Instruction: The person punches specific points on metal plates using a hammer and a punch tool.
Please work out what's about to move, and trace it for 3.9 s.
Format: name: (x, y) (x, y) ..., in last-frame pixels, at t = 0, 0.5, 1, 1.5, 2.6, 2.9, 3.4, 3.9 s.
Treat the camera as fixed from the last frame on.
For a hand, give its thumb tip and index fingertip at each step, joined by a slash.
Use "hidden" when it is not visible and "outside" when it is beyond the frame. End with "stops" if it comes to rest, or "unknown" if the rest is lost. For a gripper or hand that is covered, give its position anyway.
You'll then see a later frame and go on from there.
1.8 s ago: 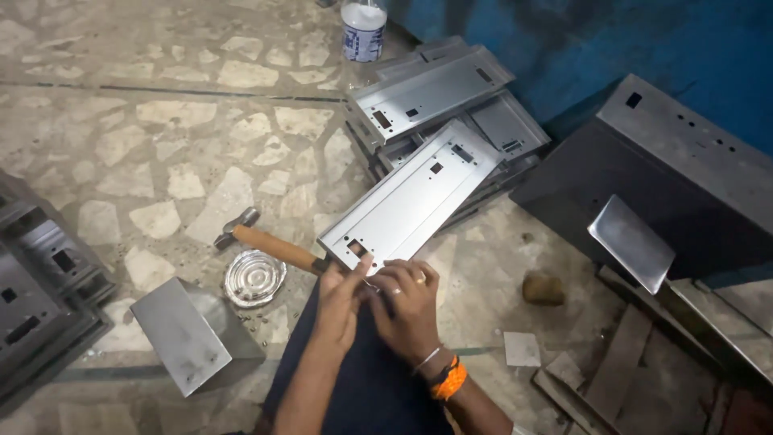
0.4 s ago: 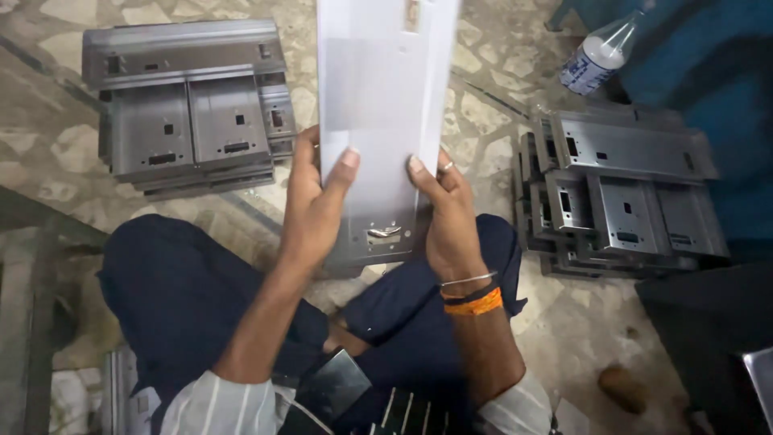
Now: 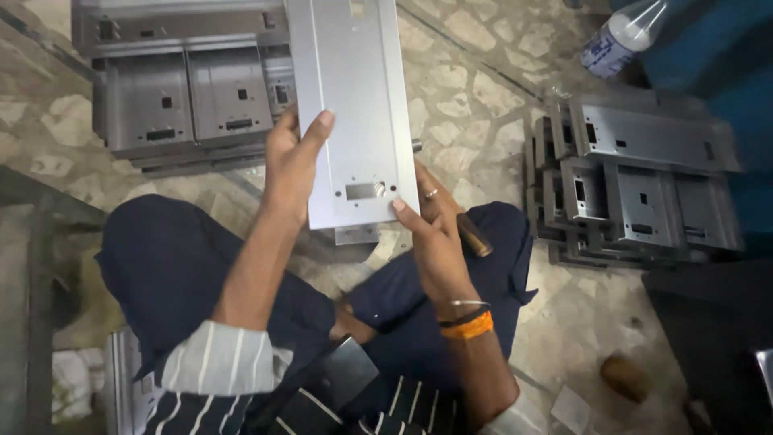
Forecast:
silver metal plate with cutouts: (354, 103) (339, 140) (337, 146) (338, 147) (340, 154) (347, 159) (340, 161) (337, 159)
wooden-handled hammer: (457, 220) (457, 220) (457, 220) (457, 220) (457, 220) (436, 199) (450, 192) (403, 277)
left hand: (328, 115)/(323, 100) (326, 173)/(322, 159) (326, 179)/(321, 161) (329, 181)/(320, 160) (333, 186)/(323, 164) stops
right hand: (392, 207)/(405, 161) (367, 251)/(391, 199) (362, 254)/(389, 201) (362, 255)/(389, 203) (396, 232)/(403, 203) (424, 196)/(429, 179) (431, 195)/(443, 187) (394, 304)/(411, 287)

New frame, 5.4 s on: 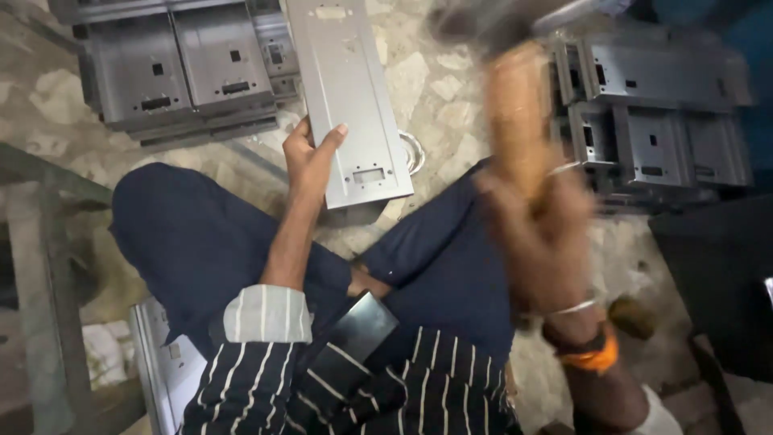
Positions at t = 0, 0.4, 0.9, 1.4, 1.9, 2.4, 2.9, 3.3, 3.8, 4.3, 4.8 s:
silver metal plate with cutouts: (347, 100) (344, 105) (343, 103) (344, 103) (350, 108) (351, 102) (308, 93) (266, 110) (273, 116) (277, 113) (280, 106)
wooden-handled hammer: (525, 151) (433, 215) (405, 227) (437, 216) (453, 155) (458, 137) (465, 126) stops
left hand: (341, 129)/(332, 114) (340, 131)/(329, 113) (340, 131)/(331, 116) (340, 132)/(331, 118) (346, 133)/(334, 120) (345, 125)/(338, 119) (271, 125)/(312, 114) (276, 134)/(323, 129) (291, 135)/(322, 143) (296, 137)/(321, 146) (296, 137)/(325, 139)
right hand: (484, 181)/(505, 175) (417, 232)/(435, 224) (401, 248)/(421, 236) (420, 235)/(425, 221) (432, 143)/(438, 162) (432, 130)/(443, 113) (391, 100)/(373, 116) (400, 178)/(400, 176) (395, 169)/(395, 166) (383, 167)/(395, 162) (402, 157)/(402, 152)

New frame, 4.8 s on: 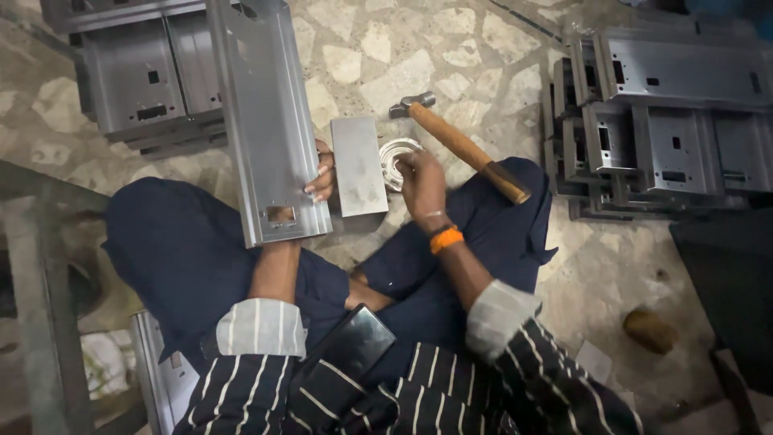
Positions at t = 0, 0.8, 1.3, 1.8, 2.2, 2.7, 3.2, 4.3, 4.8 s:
silver metal plate with cutouts: (271, 121) (270, 119) (267, 117) (272, 123) (320, 122) (343, 119) (343, 117) (343, 122) (343, 123)
wooden-handled hammer: (464, 147) (464, 147) (464, 147) (464, 147) (464, 147) (464, 147) (464, 147) (464, 147) (451, 129)
left hand: (289, 151)/(318, 152) (284, 149)/(318, 148) (284, 149)/(318, 145) (283, 145)/(321, 142) (292, 136)/(307, 129) (331, 153)/(322, 131) stops
right hand: (399, 166)/(398, 161) (357, 209)/(360, 183) (392, 209)/(393, 201) (376, 208)/(380, 184) (395, 209)/(387, 198) (384, 217)/(387, 197) (383, 216)/(392, 190) (406, 197)/(404, 195) (440, 128)/(442, 117)

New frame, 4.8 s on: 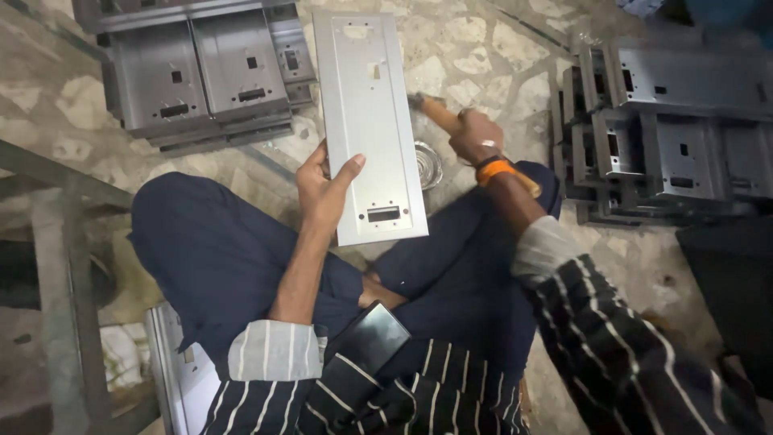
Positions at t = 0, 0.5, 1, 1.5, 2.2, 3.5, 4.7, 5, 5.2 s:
silver metal plate with cutouts: (368, 127) (370, 128) (370, 130) (368, 127) (365, 124) (373, 127) (382, 133) (386, 94) (324, 71)
wooden-handled hammer: (471, 138) (448, 233) (434, 246) (448, 232) (644, 170) (648, 224) (492, 174) stops
left hand: (360, 159)/(349, 134) (361, 158)/(350, 137) (361, 160)/(354, 140) (360, 155)/(351, 137) (358, 156)/(349, 139) (364, 155)/(354, 139) (369, 154)/(362, 138) (348, 141)/(363, 131) (319, 156)/(389, 141)
right hand: (458, 136)/(461, 125) (442, 251)/(452, 226) (426, 267)/(440, 245) (435, 250)/(453, 228) (576, 198)/(601, 192) (460, 257)/(481, 249) (426, 127)/(414, 131) (422, 94)/(422, 87) (429, 104)/(427, 44)

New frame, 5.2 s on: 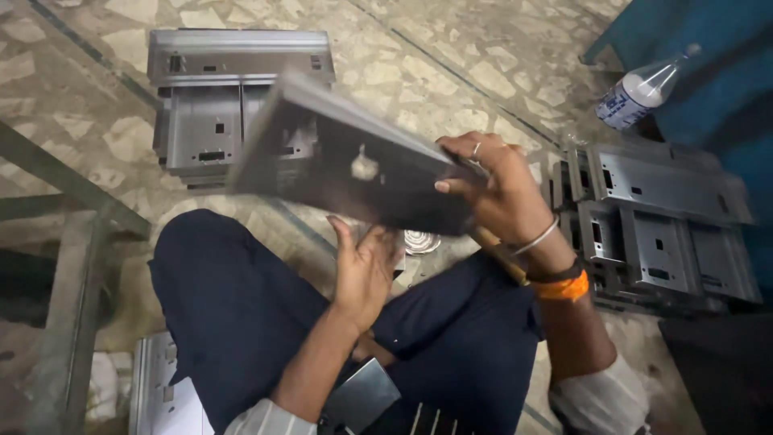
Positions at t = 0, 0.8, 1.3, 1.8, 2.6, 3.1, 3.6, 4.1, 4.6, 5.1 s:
silver metal plate with cutouts: (356, 157) (420, 199) (351, 192) (302, 219) (312, 226) (313, 222) (310, 212) (311, 216) (308, 210) (314, 208)
left hand: (338, 224)/(401, 215) (374, 215)/(381, 201) (329, 220)/(357, 213) (317, 248)/(352, 215) (317, 252)/(357, 225) (315, 233)/(361, 224) (314, 239)/(357, 219) (314, 247)/(360, 219) (312, 239)/(358, 218) (323, 226)/(363, 223)
right hand: (441, 190)/(443, 144) (451, 281)/(419, 280) (443, 222)/(428, 220) (416, 267)/(418, 265) (417, 265)/(419, 263) (416, 263)/(422, 263) (418, 265)/(418, 261) (386, 292)/(393, 263) (414, 302)/(414, 296) (404, 289)/(401, 279)

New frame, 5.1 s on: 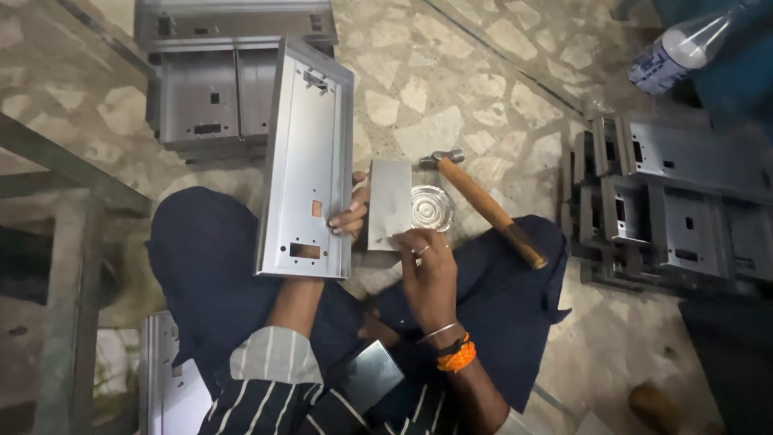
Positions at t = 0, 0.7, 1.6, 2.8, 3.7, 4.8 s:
silver metal plate with cutouts: (309, 163) (313, 161) (391, 144) (392, 152) (394, 159) (393, 160)
wooden-handled hammer: (487, 207) (487, 207) (487, 207) (487, 207) (487, 207) (464, 286)
left hand: (319, 182)/(361, 179) (315, 194)/(364, 174) (375, 160)/(371, 150) (380, 177)/(373, 159) (384, 180)/(377, 160) (384, 181)/(380, 167)
right hand: (403, 247)/(399, 237) (400, 245)/(415, 222) (432, 250)/(427, 244) (421, 259)/(423, 243) (451, 220)/(456, 215) (452, 317)/(469, 305)

